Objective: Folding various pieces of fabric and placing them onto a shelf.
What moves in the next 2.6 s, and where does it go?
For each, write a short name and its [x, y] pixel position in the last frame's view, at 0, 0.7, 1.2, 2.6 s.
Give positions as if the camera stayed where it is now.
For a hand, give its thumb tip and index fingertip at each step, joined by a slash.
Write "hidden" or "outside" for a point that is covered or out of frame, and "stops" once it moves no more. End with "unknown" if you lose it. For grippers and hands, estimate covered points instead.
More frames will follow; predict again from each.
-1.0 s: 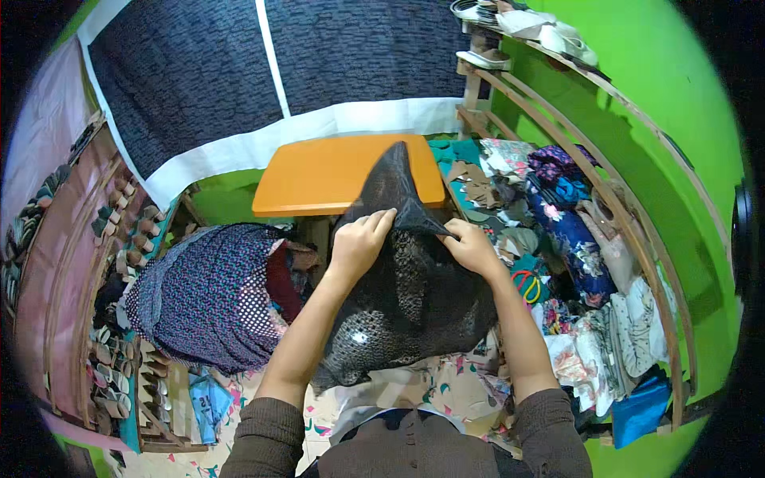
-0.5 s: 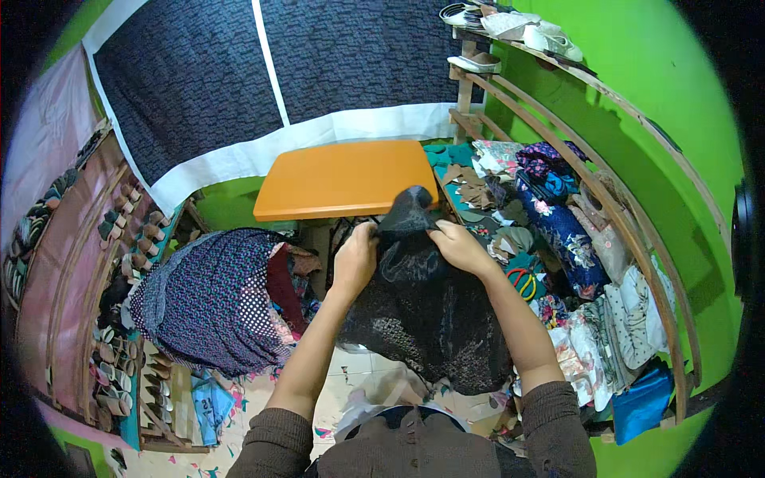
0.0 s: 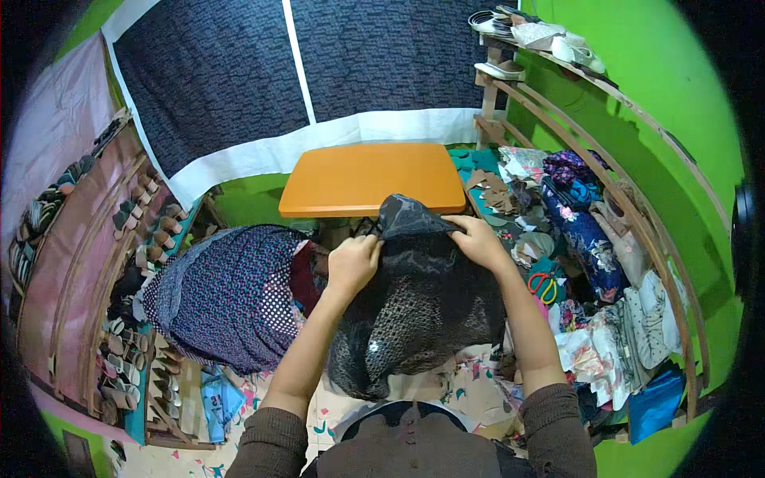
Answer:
black mesh lace fabric: [412, 299] [372, 293] [369, 268] [382, 241]
left hand: [381, 244]/[371, 247] [332, 231]/[333, 223] [305, 231]/[308, 221] [302, 218]/[303, 207]
right hand: [450, 236]/[445, 217] [420, 251]/[413, 257] [446, 189]/[473, 186] [448, 176]/[441, 168]

